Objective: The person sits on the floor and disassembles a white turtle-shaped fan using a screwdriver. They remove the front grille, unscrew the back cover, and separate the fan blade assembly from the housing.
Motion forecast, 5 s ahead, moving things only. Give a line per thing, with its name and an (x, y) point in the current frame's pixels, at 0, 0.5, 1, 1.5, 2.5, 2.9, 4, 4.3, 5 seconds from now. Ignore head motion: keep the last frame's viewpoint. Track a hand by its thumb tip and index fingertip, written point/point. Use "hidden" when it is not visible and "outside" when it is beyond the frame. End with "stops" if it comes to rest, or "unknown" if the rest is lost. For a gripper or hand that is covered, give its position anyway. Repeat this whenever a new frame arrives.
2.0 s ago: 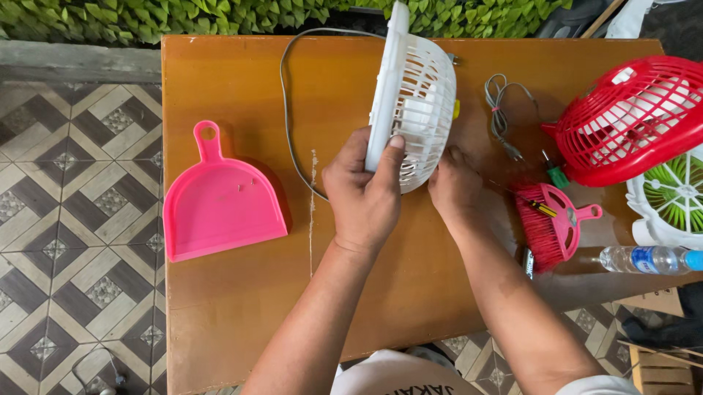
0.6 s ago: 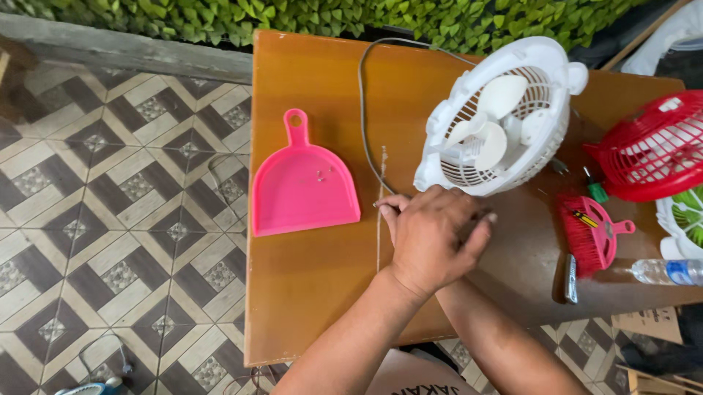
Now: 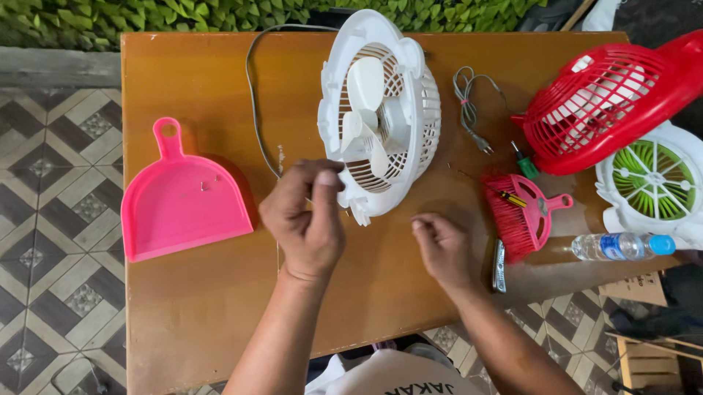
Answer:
white turtle-shaped fan housing: (380, 115) (380, 115) (380, 115) (380, 115) (380, 115) (401, 122) (397, 181) stops
white three-blade fan propeller: (362, 121) (362, 121) (362, 121) (362, 121) (362, 121) (399, 124) (413, 176) (405, 177) (413, 175)
left hand: (324, 181)/(335, 180) (322, 232)/(317, 225) (317, 230)/(313, 230) (200, 207)/(195, 200) (236, 222)/(229, 209) (327, 191)/(313, 166) (409, 165)/(387, 172) (401, 157)/(383, 172) (397, 154)/(395, 176)
right hand: (413, 224)/(410, 220) (434, 168)/(438, 163) (373, 232)/(375, 228) (242, 202)/(240, 198) (347, 234)/(389, 207) (468, 164)/(465, 136) (417, 167)/(407, 171) (416, 165)/(400, 170) (422, 165)/(405, 167)

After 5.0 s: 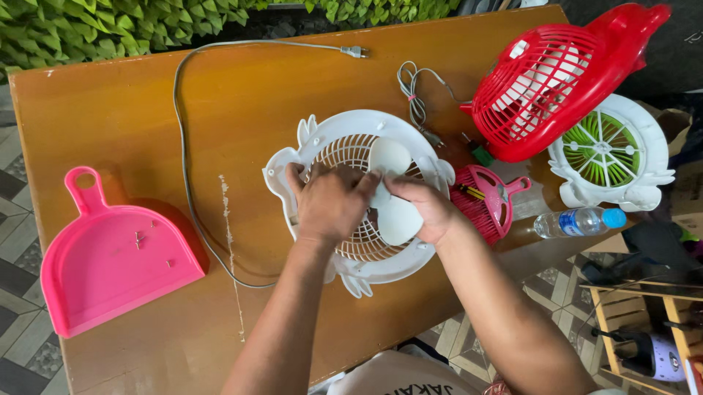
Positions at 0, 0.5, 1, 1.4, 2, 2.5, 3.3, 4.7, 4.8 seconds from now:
white turtle-shaped fan housing: (360, 200) (374, 195) (374, 195) (366, 192) (376, 191) (378, 194) (389, 193) (363, 181) (364, 181)
white three-blade fan propeller: (382, 192) (393, 173) (508, 186) (459, 235) stops
steel kitchen knife: (475, 261) (475, 261) (475, 261) (475, 261) (475, 261) (475, 261) (475, 261) (538, 304) (523, 292)
left hand: (364, 169)/(366, 191) (375, 157)/(376, 187) (365, 171)/(367, 163) (357, 212)/(348, 190) (359, 230)/(355, 211) (354, 241)/(350, 214) (360, 232)/(353, 211) (387, 245)/(384, 220) (404, 240)/(396, 206)
right hand: (394, 175)/(377, 178) (471, 178)/(455, 168) (513, 197)/(508, 188) (483, 204)/(516, 182) (391, 192)/(382, 179) (389, 198)/(383, 184) (491, 180)/(490, 167) (569, 324)/(542, 309) (560, 312)/(536, 302)

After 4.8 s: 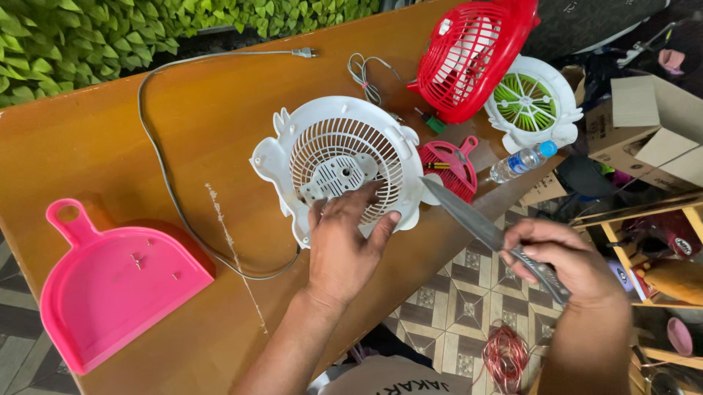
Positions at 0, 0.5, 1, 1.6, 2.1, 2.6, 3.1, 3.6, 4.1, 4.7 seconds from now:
white turtle-shaped fan housing: (341, 170) (356, 181) (350, 186) stops
steel kitchen knife: (497, 239) (464, 169) (457, 153) (433, 161) (432, 172) (439, 222) (434, 239) (430, 162) (429, 162) (430, 170)
left hand: (387, 215)/(374, 187) (341, 170)/(352, 184) (346, 180)/(338, 167) (366, 206)/(339, 168) (366, 208)/(339, 172) (359, 207)/(341, 171) (360, 207)/(341, 167) (368, 210)/(340, 172) stops
right hand: (530, 251)/(510, 247) (490, 176)/(436, 142) (411, 162)/(415, 152) (389, 171)/(392, 164) (388, 183)/(387, 177) (388, 208)/(381, 209) (390, 224)/(380, 214) (385, 175)/(384, 166) (379, 177)/(382, 174) (380, 180)/(384, 177)

